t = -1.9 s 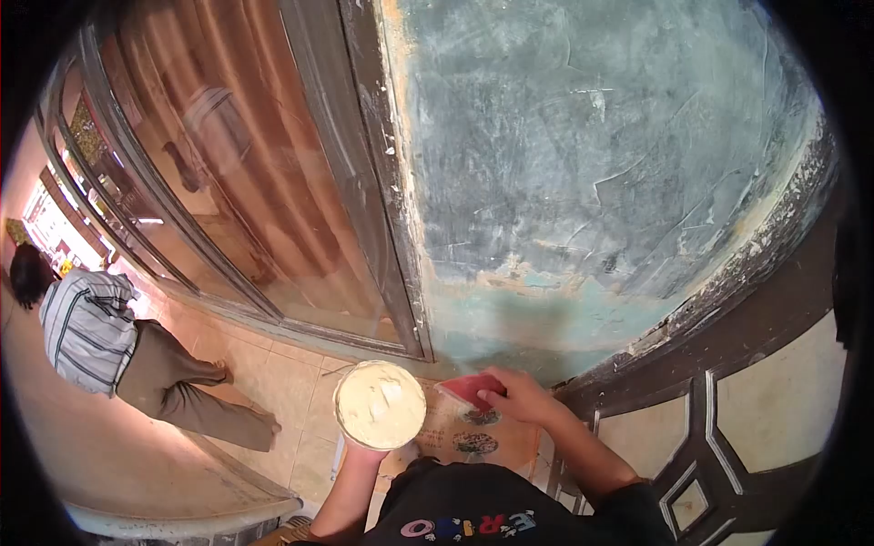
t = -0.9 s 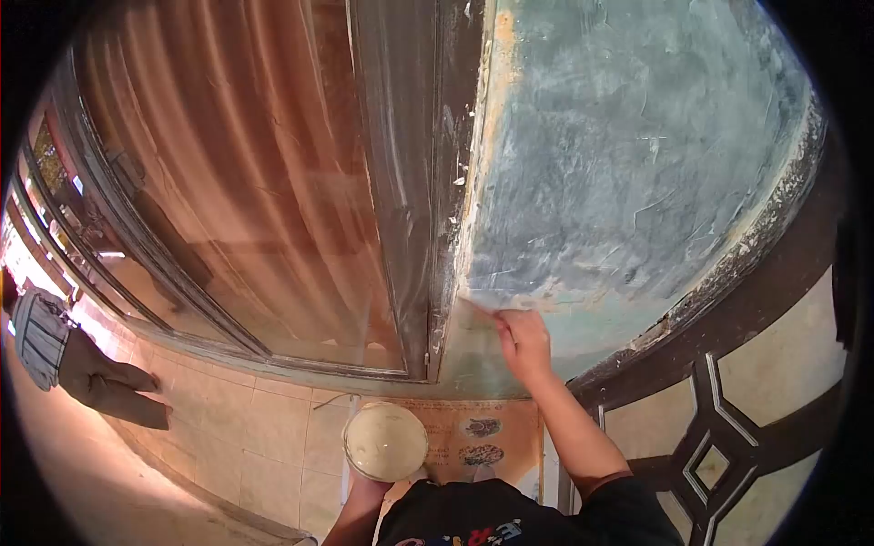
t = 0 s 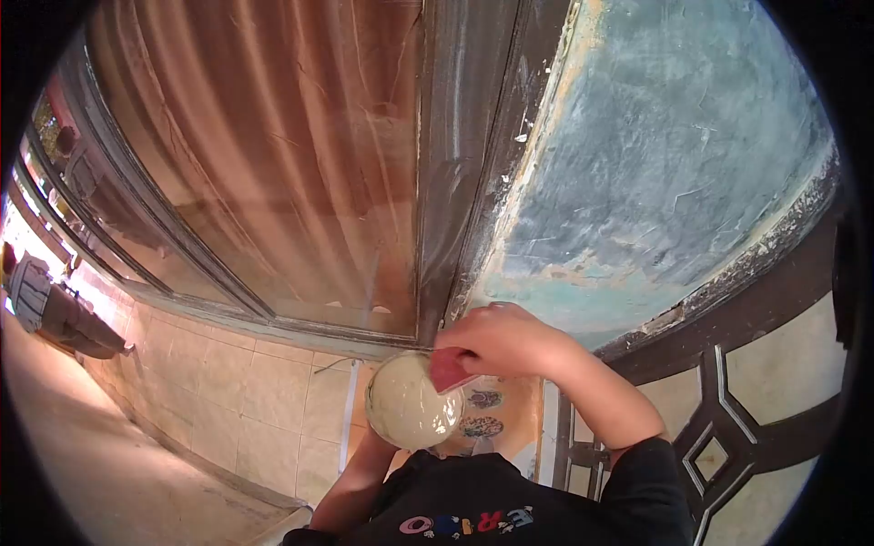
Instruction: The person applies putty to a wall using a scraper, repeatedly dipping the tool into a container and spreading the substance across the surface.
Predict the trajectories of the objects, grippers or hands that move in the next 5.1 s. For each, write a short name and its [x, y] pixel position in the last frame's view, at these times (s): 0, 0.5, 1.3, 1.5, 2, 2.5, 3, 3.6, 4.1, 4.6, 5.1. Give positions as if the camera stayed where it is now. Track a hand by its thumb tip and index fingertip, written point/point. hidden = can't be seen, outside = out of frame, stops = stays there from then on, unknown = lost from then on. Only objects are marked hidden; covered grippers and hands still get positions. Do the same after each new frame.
round tub of cream putty: [414, 401] [412, 402] [406, 397] [409, 398] [405, 397] [407, 391] [429, 386] [426, 414] [416, 407] [400, 407] [400, 404]
red plastic scraper: [452, 369] [419, 363] [436, 405] [417, 406] [425, 391] [457, 371] [499, 364] [516, 286] [510, 289] [498, 312] [498, 320]
left hand: [427, 420]/[412, 370] [436, 413]/[421, 365] [407, 404]/[411, 364] [406, 400]/[410, 363] [394, 400]/[404, 360] [385, 392]/[400, 357] [428, 389]/[427, 356] [403, 412]/[417, 386] [397, 406]/[410, 378] [391, 402]/[393, 375] [420, 425]/[399, 377]
right hand: [466, 356]/[448, 342] [435, 369]/[413, 355] [455, 409]/[430, 407] [440, 406]/[413, 408] [454, 388]/[428, 387] [489, 372]/[483, 363] [530, 370]/[522, 359] [533, 299]/[533, 289] [530, 305]/[527, 292] [517, 317]/[506, 307] [513, 324]/[494, 314]

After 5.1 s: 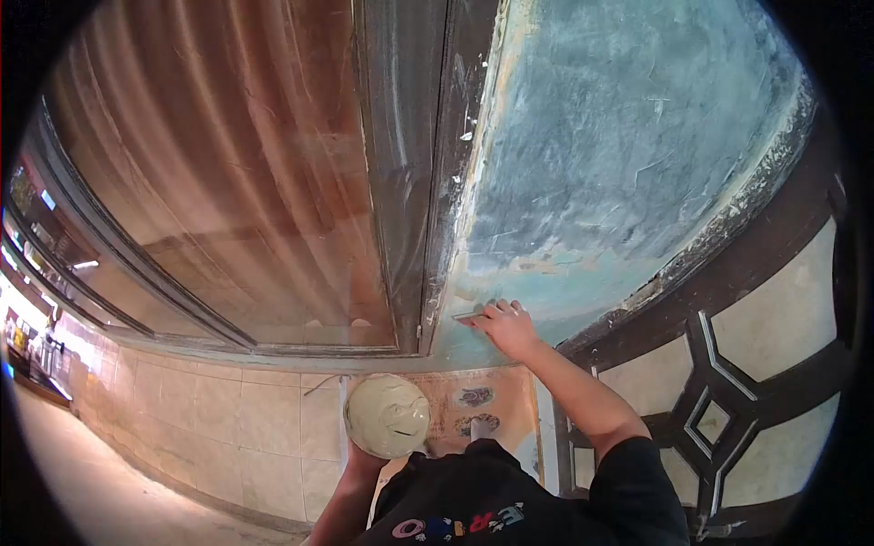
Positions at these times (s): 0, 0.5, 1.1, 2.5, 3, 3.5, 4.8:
round tub of cream putty: [386, 416] [394, 418] [440, 405] [404, 400] [403, 404] [416, 402] [418, 392]
red plastic scraper: [472, 319] [472, 324] [483, 353] [448, 345] [445, 359] [467, 328] [465, 360]
left hand: [410, 434]/[381, 390] [408, 433]/[388, 395] [424, 405]/[426, 377] [422, 413]/[398, 375] [424, 419]/[396, 382] [441, 421]/[410, 382] [422, 395]/[406, 367]
right hand: [488, 321]/[468, 314] [489, 345]/[477, 333] [496, 362]/[494, 358] [461, 342]/[455, 346] [454, 355]/[452, 360] [480, 323]/[475, 325] [472, 358]/[474, 358]

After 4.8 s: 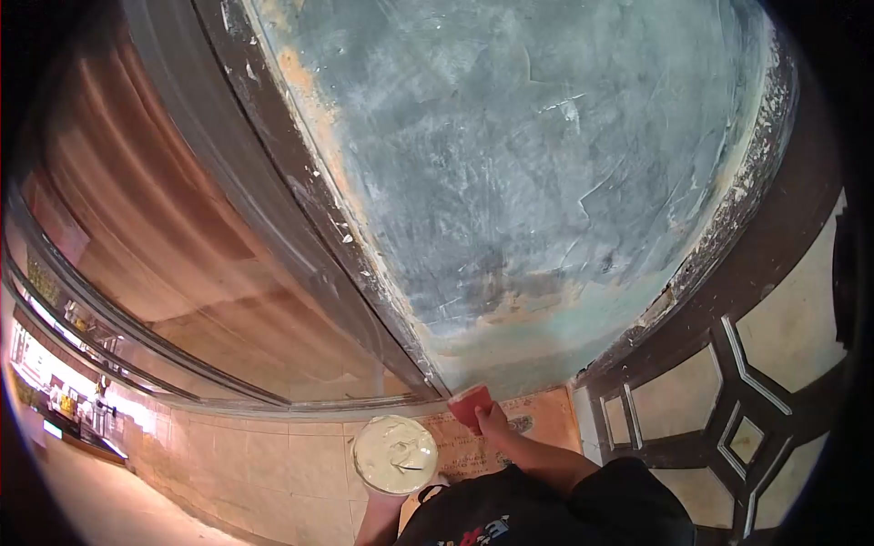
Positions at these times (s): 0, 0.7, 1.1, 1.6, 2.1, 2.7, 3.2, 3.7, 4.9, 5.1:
round tub of cream putty: [395, 455] [394, 441] [386, 443] [407, 448] [408, 449] [412, 450] [406, 452] [394, 464] [387, 471] [384, 473]
red plastic scraper: [471, 407] [449, 385] [429, 382] [407, 399] [412, 396] [420, 392] [429, 386] [459, 401] [447, 368] [460, 380]
left hand: [394, 458]/[387, 430] [360, 432]/[385, 408] [348, 440]/[372, 409] [377, 443]/[396, 415] [433, 452]/[409, 418] [392, 446]/[408, 422] [401, 450]/[403, 423] [396, 470]/[405, 438] [421, 486]/[388, 452] [405, 488]/[379, 454]
right hand: [477, 405]/[481, 404] [472, 399]/[463, 385] [457, 404]/[447, 406] [434, 418]/[422, 418] [438, 417]/[430, 417] [448, 400]/[438, 386] [451, 407]/[441, 396] [462, 404]/[463, 394] [456, 366]/[450, 369] [464, 377]/[462, 379]

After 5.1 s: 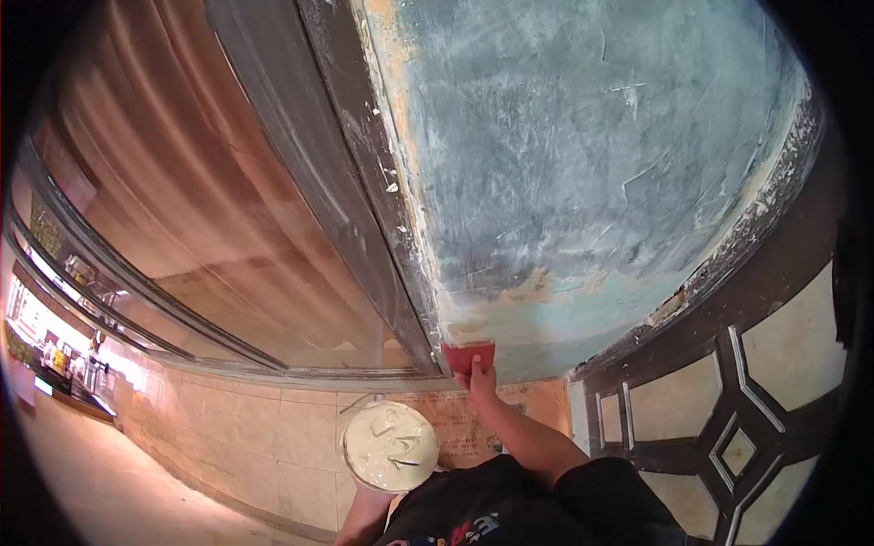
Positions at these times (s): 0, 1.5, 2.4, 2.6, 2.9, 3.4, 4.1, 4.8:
red plastic scraper: [468, 358] [501, 357] [464, 342] [492, 344] [471, 354] [457, 350] [479, 332] [459, 362]
left hand: [411, 463]/[387, 426] [376, 451]/[391, 424] [423, 464]/[393, 424] [420, 462]/[392, 423] [415, 461]/[390, 420] [411, 461]/[390, 424] [422, 458]/[392, 413] [395, 445]/[397, 410]
right hand: [474, 354]/[471, 356] [507, 351]/[506, 354] [479, 344]/[483, 350] [501, 346]/[503, 354] [486, 355]/[487, 354] [474, 352]/[468, 353] [487, 338]/[496, 338] [472, 362]/[465, 362]

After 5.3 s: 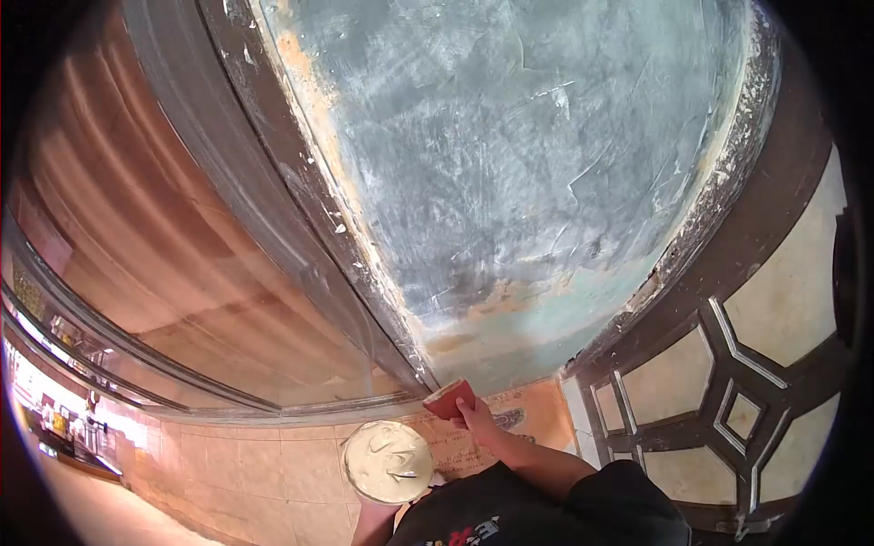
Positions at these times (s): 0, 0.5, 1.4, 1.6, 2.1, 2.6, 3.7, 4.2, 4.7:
round tub of cream putty: [386, 463] [412, 449] [495, 417] [490, 418] [466, 430] [434, 441] [420, 437] [436, 437] [444, 441]
red plastic scraper: [449, 400] [520, 365] [519, 361] [510, 346] [499, 345] [475, 370] [466, 362] [451, 365] [447, 385]
left hand: [398, 471]/[384, 439] [433, 461]/[408, 425] [505, 420]/[485, 389] [460, 422]/[478, 392] [426, 433]/[454, 399] [398, 429]/[423, 404] [379, 434]/[407, 405] [396, 433]/[424, 406] [414, 434]/[434, 412]
right hand: [458, 396]/[456, 398] [525, 365]/[527, 370] [533, 362]/[531, 360] [528, 348]/[523, 344] [523, 345]/[518, 332] [495, 374]/[491, 359] [488, 379]/[483, 367] [475, 396]/[463, 391] [468, 390]/[464, 376]

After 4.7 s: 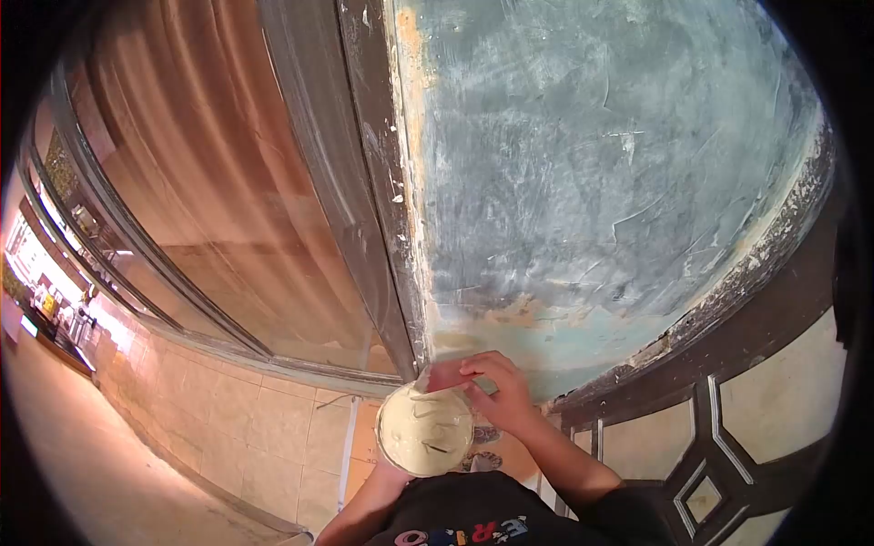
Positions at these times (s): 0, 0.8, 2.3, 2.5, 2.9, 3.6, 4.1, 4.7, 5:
round tub of cream putty: [425, 429] [394, 445] [352, 441] [349, 442] [353, 443] [376, 442] [383, 440] stops
red plastic scraper: [447, 375] [463, 367] [440, 355] [459, 382] [453, 370] [455, 370] [454, 371] [454, 376] [440, 335]
left hand: [399, 413]/[424, 399] [409, 464]/[393, 423] [369, 464]/[357, 419] [365, 468]/[354, 423] [371, 468]/[361, 418] [393, 467]/[379, 418] [393, 453]/[381, 416] [388, 442]/[385, 413] [402, 453]/[390, 414]
right hand: [465, 386]/[465, 372] [474, 370]/[476, 371] [453, 356]/[453, 361] [463, 380]/[468, 386] [464, 370]/[471, 367] [461, 376]/[456, 367] [459, 375]/[447, 363] [461, 381]/[444, 368] [450, 352]/[442, 336]

